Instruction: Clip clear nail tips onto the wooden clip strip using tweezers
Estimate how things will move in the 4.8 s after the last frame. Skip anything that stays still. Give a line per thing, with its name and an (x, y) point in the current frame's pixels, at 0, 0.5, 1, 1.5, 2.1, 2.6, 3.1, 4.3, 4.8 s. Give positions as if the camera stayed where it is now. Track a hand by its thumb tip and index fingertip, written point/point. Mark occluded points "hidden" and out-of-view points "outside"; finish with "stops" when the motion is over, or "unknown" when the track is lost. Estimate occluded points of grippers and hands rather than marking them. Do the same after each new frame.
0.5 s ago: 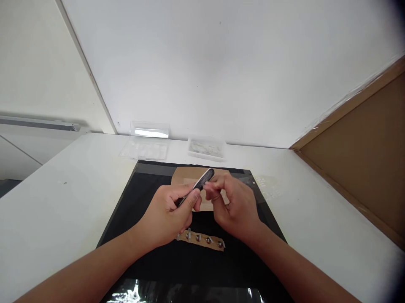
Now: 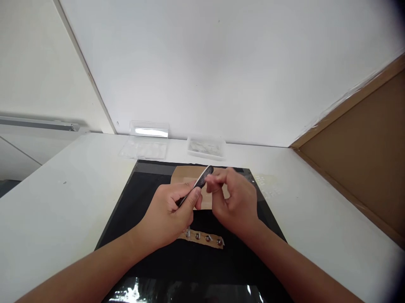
black nail file: (197, 186) (198, 185) (197, 183) (197, 184) (192, 178) (195, 183) (195, 185) (198, 179) (199, 177)
clear nail tip: (208, 177) (208, 177) (209, 176) (208, 183) (216, 176) (205, 184) (204, 185) (205, 177) (206, 176)
left hand: (202, 192)/(195, 212) (201, 192)/(196, 212) (201, 191)/(195, 211) (198, 190)/(194, 207) (191, 185)/(196, 194) (195, 190)/(200, 175) (197, 191)/(206, 187) (192, 189)/(202, 193) (192, 188)/(203, 187)
right hand: (209, 180)/(212, 188) (210, 179)/(212, 189) (210, 180)/(213, 190) (208, 185)/(211, 189) (220, 178)/(221, 177) (211, 185)/(207, 183) (209, 182)/(207, 183) (213, 182)/(207, 190) (212, 183)/(207, 191)

